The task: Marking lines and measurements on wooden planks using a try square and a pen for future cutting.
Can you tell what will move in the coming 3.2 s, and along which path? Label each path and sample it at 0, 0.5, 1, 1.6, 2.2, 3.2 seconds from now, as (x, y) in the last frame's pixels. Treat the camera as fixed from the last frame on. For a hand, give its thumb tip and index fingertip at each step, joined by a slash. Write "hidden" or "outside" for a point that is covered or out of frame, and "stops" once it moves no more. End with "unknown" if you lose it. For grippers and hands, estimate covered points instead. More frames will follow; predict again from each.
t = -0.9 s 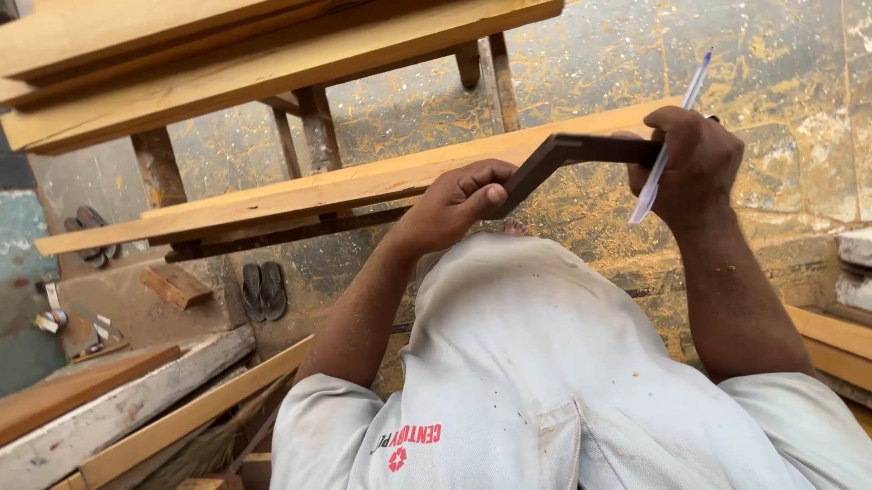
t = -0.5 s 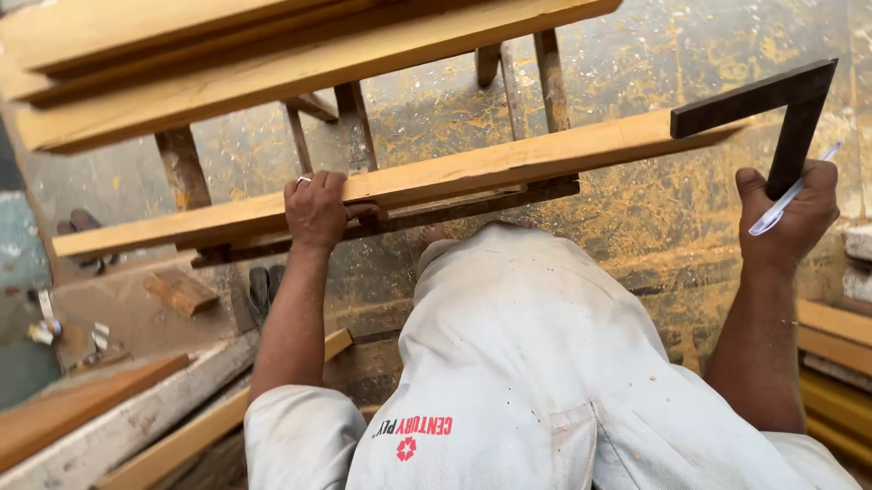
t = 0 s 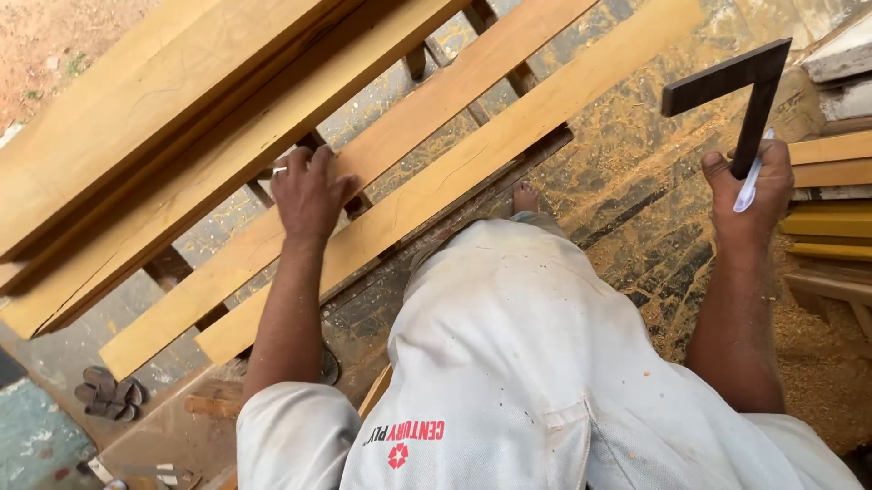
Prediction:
black metal try square: (756, 75) (723, 16) outside outside (728, 24) (502, 132)
white and blue ballpoint pen: (752, 174) (712, 56) (704, 14) (707, 16) (726, 111) (601, 80)
long light wooden plank: (361, 163) (156, 338) stops
long light wooden plank: (456, 174) (455, 197) (438, 159) (439, 151) (417, 183) (379, 205)
left hand: (364, 185)/(334, 160) (406, 247)/(365, 206) (376, 228)/(327, 176) (369, 225)/(351, 163) (477, 169)/(452, 130) (495, 204)/(486, 177)
right hand: (709, 161)/(737, 163) (682, 45)/(699, 46) (683, 8)/(710, 4) (673, 14)/(694, 10) (686, 99)/(720, 94) (600, 120)/(588, 71)

